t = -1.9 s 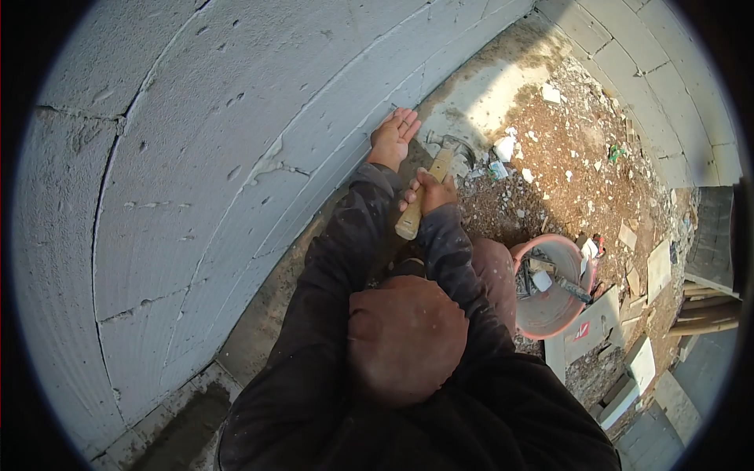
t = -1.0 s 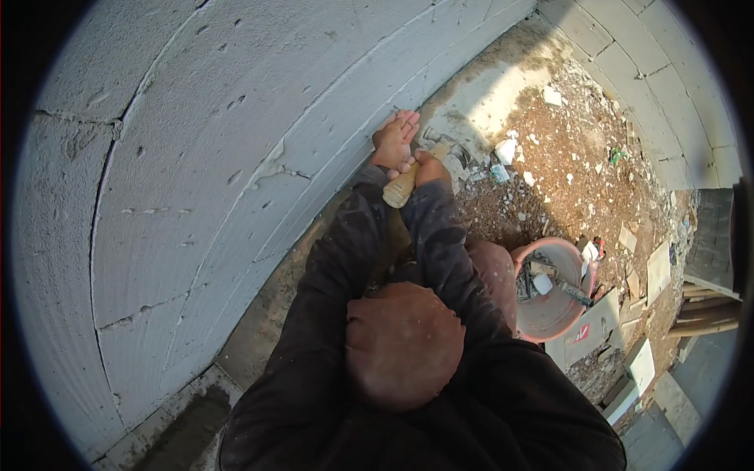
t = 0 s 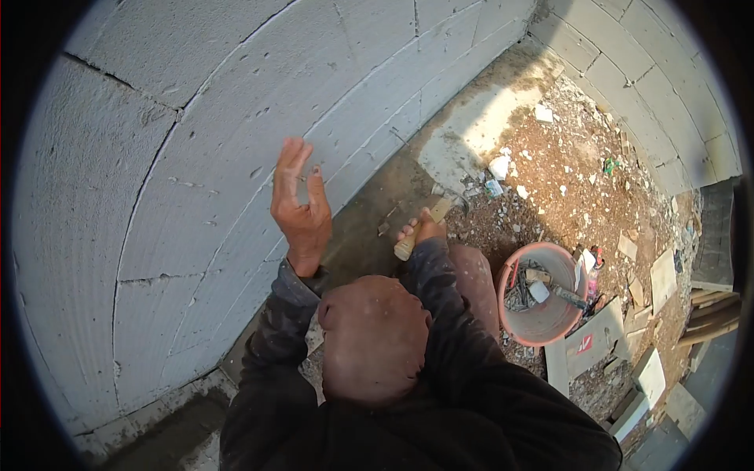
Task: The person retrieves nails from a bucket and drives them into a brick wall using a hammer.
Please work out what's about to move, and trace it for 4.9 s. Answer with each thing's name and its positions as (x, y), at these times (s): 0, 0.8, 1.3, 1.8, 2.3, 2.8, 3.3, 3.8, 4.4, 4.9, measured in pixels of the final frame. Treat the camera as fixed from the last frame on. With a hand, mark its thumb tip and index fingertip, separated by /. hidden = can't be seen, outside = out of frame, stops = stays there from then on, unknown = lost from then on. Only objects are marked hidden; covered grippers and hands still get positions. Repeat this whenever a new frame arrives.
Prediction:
claw hammer with wooden handle: (431, 219) (412, 201) (402, 198) (393, 193) (396, 195) (410, 202) (415, 212) (415, 211) (416, 199) (400, 179)
left hand: (319, 172)/(316, 152) (152, 141)/(117, 124) (153, 140)/(145, 134) (155, 144)/(152, 141) (161, 146)/(153, 140) (141, 170)/(135, 160) (396, 164)/(399, 165) (399, 139)/(404, 136) stops
right hand: (425, 206)/(424, 210) (408, 188)/(403, 193) (402, 183)/(394, 188) (384, 177)/(384, 182) (390, 185)/(390, 189) (409, 194)/(404, 194) (406, 203)/(404, 204) (408, 206)/(408, 208) (415, 187)/(413, 190) (395, 171)/(392, 177)

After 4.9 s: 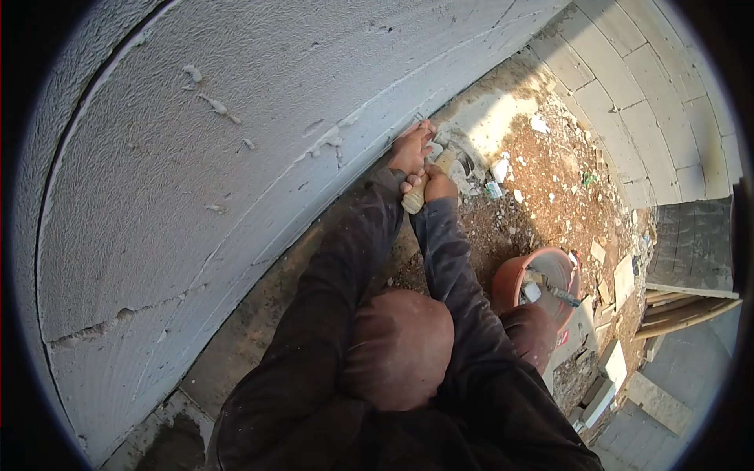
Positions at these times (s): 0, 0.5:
claw hammer with wooden handle: (436, 172) (454, 180)
right hand: (431, 162)/(427, 168) (445, 168)/(445, 170)

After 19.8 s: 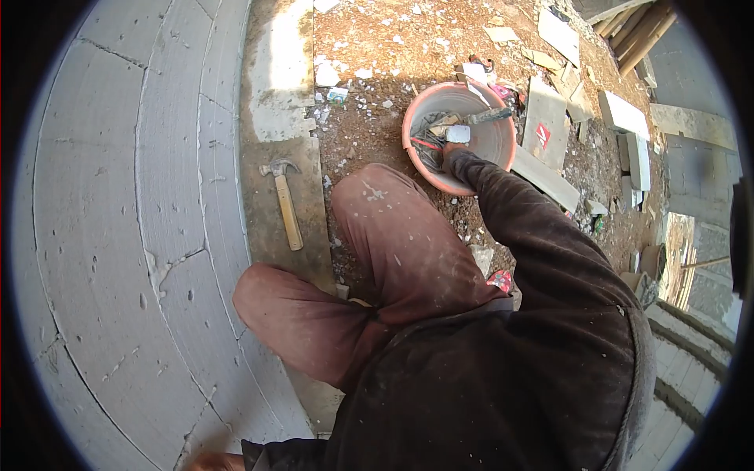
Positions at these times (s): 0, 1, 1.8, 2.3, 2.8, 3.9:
handful of metal nails: hidden (457, 155) (301, 219) (230, 335) hidden hidden

